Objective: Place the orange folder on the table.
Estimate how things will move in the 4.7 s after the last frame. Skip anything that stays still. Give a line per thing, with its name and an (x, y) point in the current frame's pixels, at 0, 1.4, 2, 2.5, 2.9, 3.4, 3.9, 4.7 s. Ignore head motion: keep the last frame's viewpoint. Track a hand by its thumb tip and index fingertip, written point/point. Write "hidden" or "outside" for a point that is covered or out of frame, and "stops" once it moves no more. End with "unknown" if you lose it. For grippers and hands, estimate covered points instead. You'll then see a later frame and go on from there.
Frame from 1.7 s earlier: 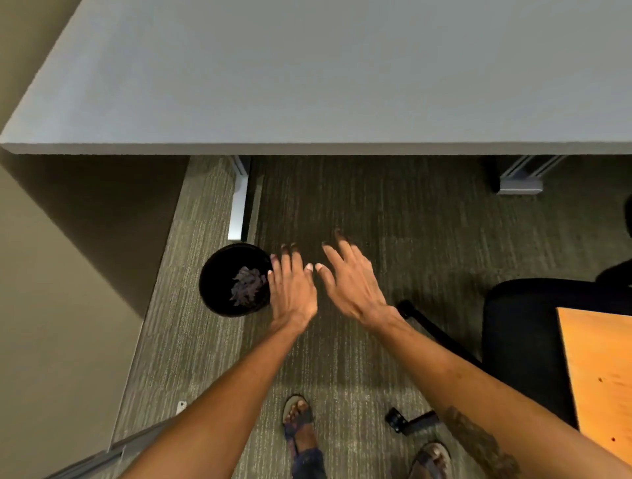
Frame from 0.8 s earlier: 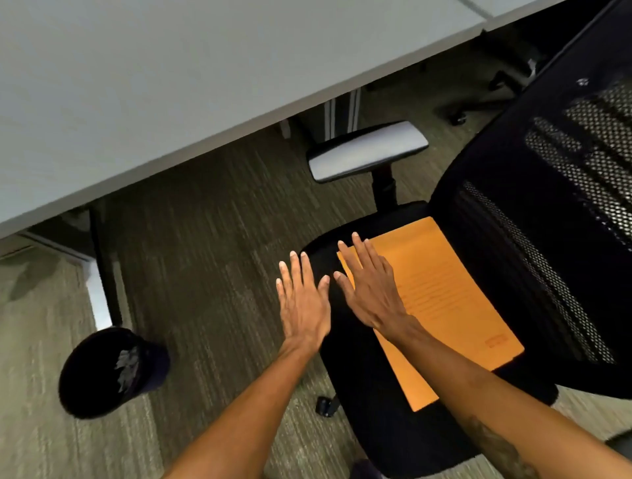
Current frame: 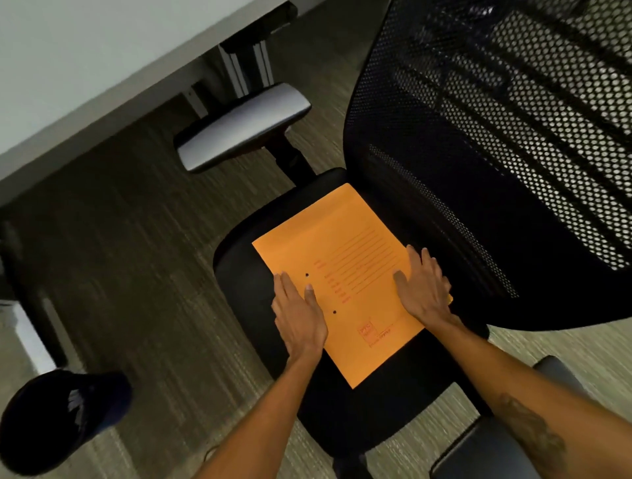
orange folder: (352, 279) (337, 307) (334, 285) (265, 246) (58, 225) outside outside outside
left hand: (308, 287)/(282, 273) (255, 304)/(261, 293) (226, 271)/(215, 241) (67, 230)/(102, 217) outside outside unknown
right hand: (397, 270)/(412, 247) (388, 266)/(392, 295) (416, 253)/(422, 298) (348, 200)/(349, 254) (94, 140)/(128, 203) outside outside outside

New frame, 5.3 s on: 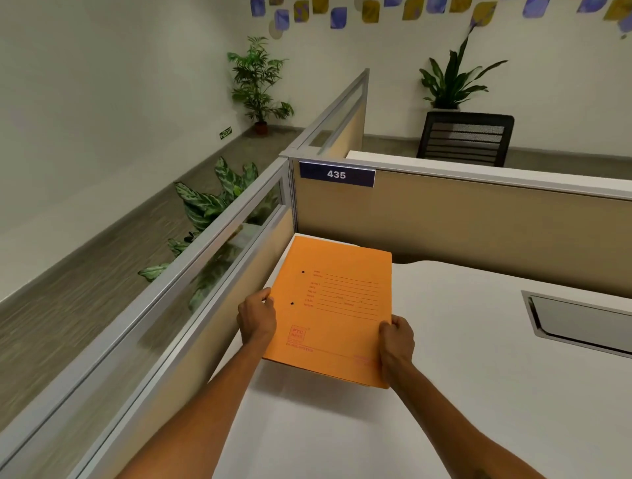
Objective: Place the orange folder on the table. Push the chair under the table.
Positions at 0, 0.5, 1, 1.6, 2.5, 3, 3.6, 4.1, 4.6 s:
orange folder: (332, 305) (322, 286) stops
left hand: (268, 297)/(270, 290) (281, 280)/(279, 284) (283, 278)/(277, 275) (310, 299)/(302, 285) outside unknown
right hand: (386, 323)/(383, 318) (368, 296)/(367, 297) (356, 293)/(364, 297) (349, 301)/(365, 284) outside unknown

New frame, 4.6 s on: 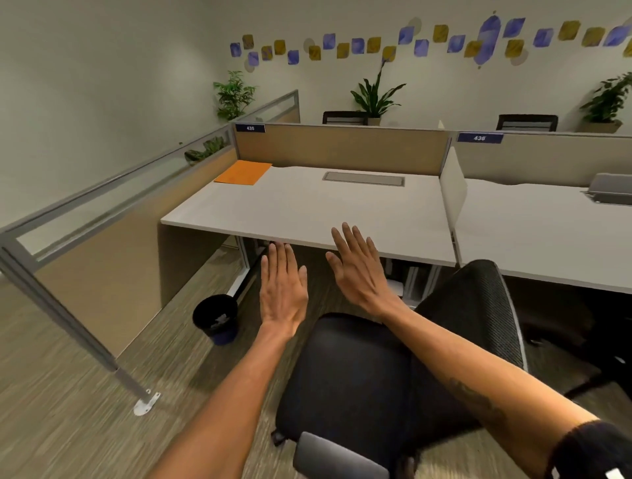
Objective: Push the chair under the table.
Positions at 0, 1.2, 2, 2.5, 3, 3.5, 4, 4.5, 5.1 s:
black mesh-back office chair: (400, 370) (400, 370) (383, 369) (354, 363) (336, 360) (317, 343) (297, 310) (287, 290) (283, 274)
left hand: (303, 271)/(285, 249) (531, 324)/(486, 315) (501, 332)/(469, 333) (424, 346)/(396, 345) (341, 331)/(333, 341) (297, 303)/(292, 318) (267, 259)/(265, 271) (256, 234)/(260, 241) (249, 214)/(254, 225)
right hand: (334, 255)/(339, 229) (499, 290)/(478, 280) (487, 310)/(459, 306) (441, 343)/(414, 322) (373, 341)/(380, 324) (330, 311)/(354, 307) (288, 268)/(317, 272) (272, 240)/(300, 247) (262, 222)/(287, 232)

